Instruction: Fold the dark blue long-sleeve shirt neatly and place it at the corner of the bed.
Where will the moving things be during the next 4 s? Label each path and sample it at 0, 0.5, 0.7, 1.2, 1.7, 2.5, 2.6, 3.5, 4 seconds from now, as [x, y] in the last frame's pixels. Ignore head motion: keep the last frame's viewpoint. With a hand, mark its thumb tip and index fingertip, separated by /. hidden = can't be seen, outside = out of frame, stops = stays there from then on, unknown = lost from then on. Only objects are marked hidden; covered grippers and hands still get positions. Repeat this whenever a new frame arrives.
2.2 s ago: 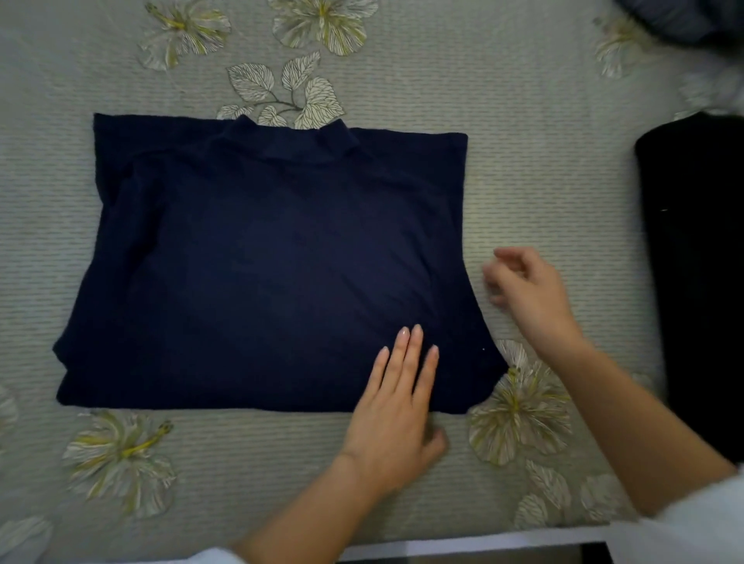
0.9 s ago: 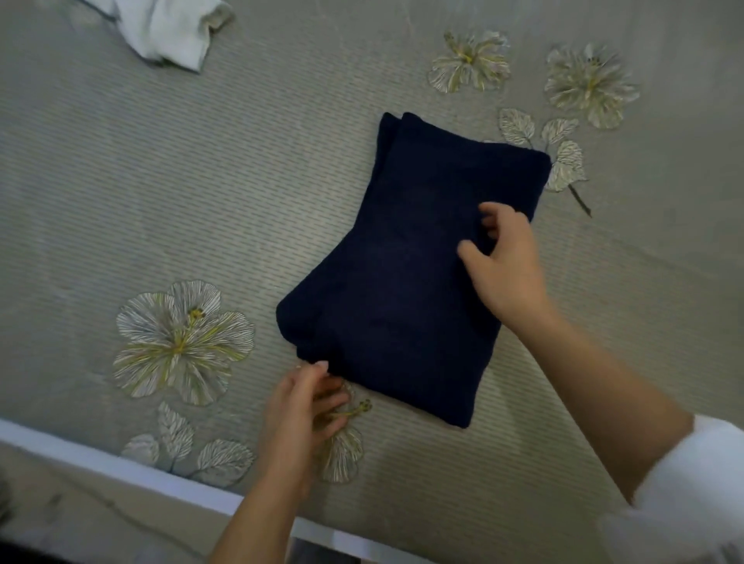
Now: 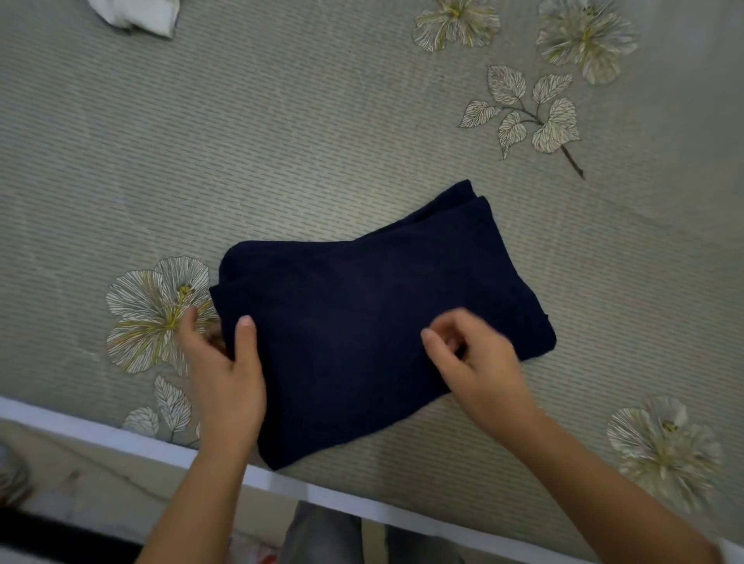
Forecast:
dark blue long-sleeve shirt: [372, 323] [374, 324] [381, 323] [476, 398] outside outside outside outside outside
left hand: [245, 315]/[196, 300] [268, 330]/[214, 310] [267, 352]/[237, 341] [312, 377]/[315, 320] outside outside outside outside outside
right hand: [426, 329]/[424, 335] [469, 269]/[514, 238] [472, 280]/[484, 275] [662, 441]/[658, 400] outside outside outside outside outside

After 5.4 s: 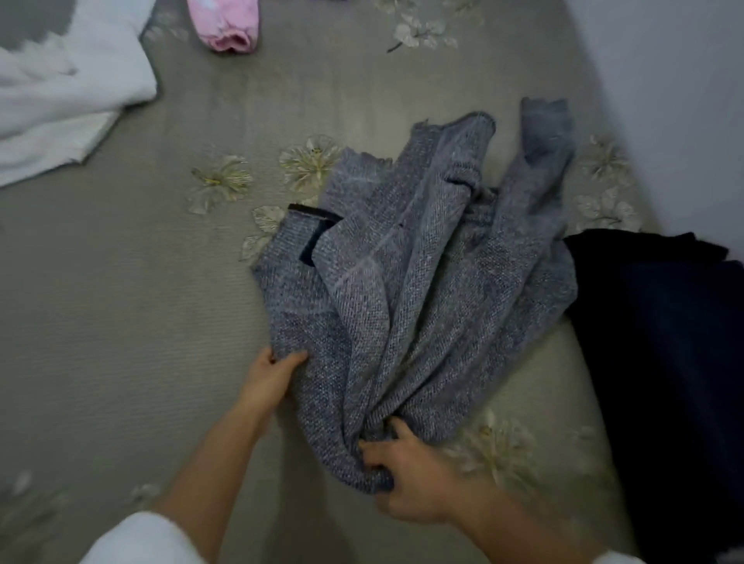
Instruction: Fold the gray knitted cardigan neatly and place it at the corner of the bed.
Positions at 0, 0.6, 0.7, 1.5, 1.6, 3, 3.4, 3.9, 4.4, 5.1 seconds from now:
gray knitted cardigan: [418, 291] [355, 365] [316, 340] [320, 297] [326, 329] [393, 318] [454, 275] [396, 203] [376, 345] [373, 358]
left hand: [306, 349]/[296, 344] [182, 481]/[177, 433] [82, 403]/[81, 354] unknown
right hand: [375, 499]/[360, 477] [385, 398]/[379, 419] [443, 295]/[427, 311] unknown

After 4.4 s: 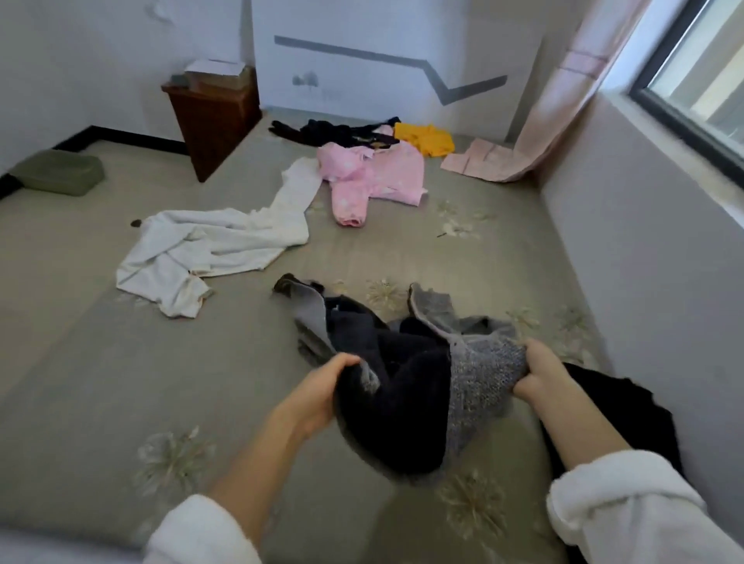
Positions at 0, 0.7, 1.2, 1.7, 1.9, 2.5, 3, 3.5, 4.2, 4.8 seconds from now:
gray knitted cardigan: [413, 378] [407, 387] [411, 364] [431, 253] [469, 139] [384, 391] [379, 410] [384, 383] [392, 359] [384, 361]
left hand: [361, 359]/[371, 375] [369, 438]/[374, 432] [287, 271]/[306, 275] [335, 87]/[331, 90] outside [273, 400]/[276, 391] [292, 478]/[293, 459] [353, 400]/[354, 368] [319, 349]/[316, 355] [257, 378]/[235, 380]
right hand: [508, 347]/[495, 346] [487, 402]/[481, 404] [586, 326]/[560, 330] [605, 143]/[590, 162] [729, 21]/[683, 64] [482, 422]/[480, 443] [466, 514]/[472, 524] [426, 419]/[428, 414] [334, 322]/[362, 325] [376, 319]/[392, 321]

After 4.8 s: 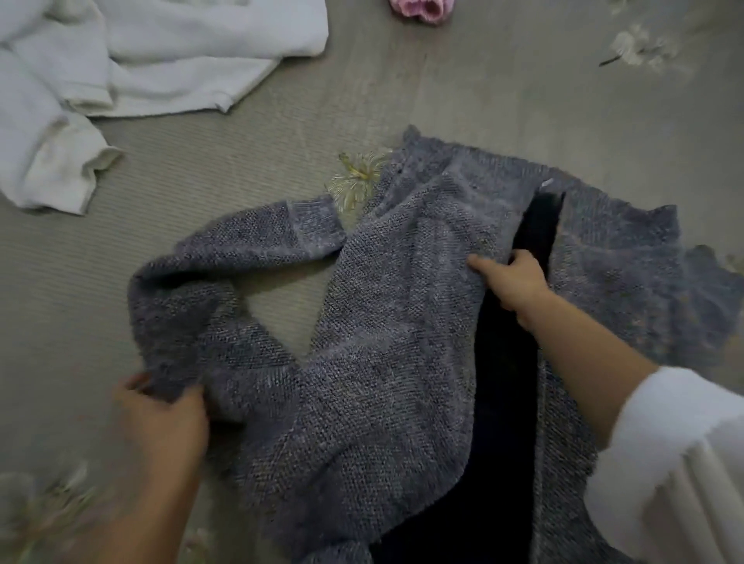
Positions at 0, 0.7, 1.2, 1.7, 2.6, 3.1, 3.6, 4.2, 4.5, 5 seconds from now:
gray knitted cardigan: [477, 361] [490, 336] [491, 320] [495, 345] [477, 337] [478, 339] [489, 358] [488, 473] [486, 467] [480, 474]
left hand: [204, 373]/[162, 367] [420, 167]/[409, 154] [392, 97]/[383, 98] [452, 258]/[456, 228] [451, 257]/[454, 226] [447, 259]/[452, 228] [449, 325]/[445, 290] outside/[440, 561] outside outside
right hand: [466, 254]/[493, 257] [475, 272]/[508, 256] [502, 228]/[521, 223] [555, 261]/[601, 242] [633, 205]/[668, 197] [602, 195]/[643, 184] [506, 420]/[519, 378] outside outside outside

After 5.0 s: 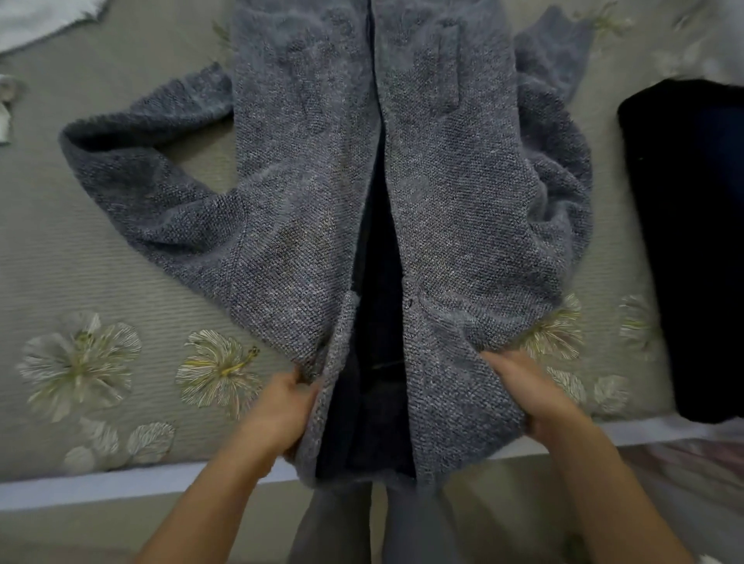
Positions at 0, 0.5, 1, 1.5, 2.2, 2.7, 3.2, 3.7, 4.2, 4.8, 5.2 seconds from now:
gray knitted cardigan: [384, 209] [389, 214] [381, 162] [370, 202] [379, 197] [419, 185] [390, 195] [405, 167] [376, 194] [378, 204] [376, 209]
left hand: [329, 369]/[332, 381] [367, 438]/[378, 407] [361, 304]/[326, 261] [343, 359]/[338, 339] [449, 234]/[435, 194] [552, 280]/[540, 237] [366, 124]/[383, 134] [461, 20]/[472, 33] [355, 74]/[304, 40] [422, 176]/[407, 148] [125, 216]/[117, 193]
right hand: [463, 353]/[453, 362] [458, 416]/[452, 409] [442, 301]/[451, 267] [438, 356]/[417, 355] [563, 191]/[569, 188] [705, 192]/[678, 186] [422, 231]/[417, 168] [446, 222]/[436, 176] [445, 236]/[448, 190] [443, 243]/[448, 201] [260, 248]/[258, 206]

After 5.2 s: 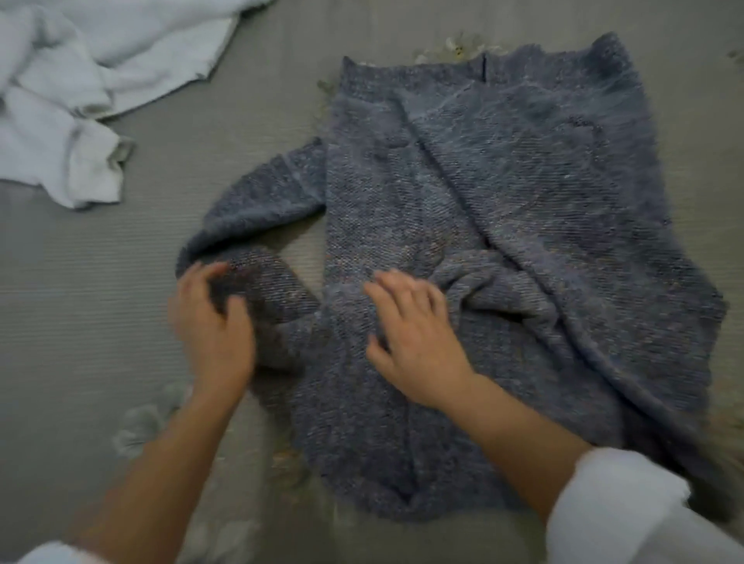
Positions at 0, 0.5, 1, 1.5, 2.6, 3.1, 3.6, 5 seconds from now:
gray knitted cardigan: [494, 285] [453, 278] [445, 277] [448, 277] [484, 281] [510, 273] [510, 282] [526, 307]
left hand: [236, 297]/[226, 268] [52, 192]/[82, 192] [97, 252]/[125, 254] [58, 264]/[83, 262] [467, 292]/[440, 226] [398, 383]/[411, 320] [438, 321]/[408, 275] [443, 508]/[489, 442]
right hand: [371, 334]/[370, 285] [313, 340]/[326, 292] [306, 354]/[319, 307] [297, 343]/[315, 289] [594, 213]/[569, 215] [628, 75]/[623, 73] [478, 262]/[481, 208] [703, 507]/[598, 437]

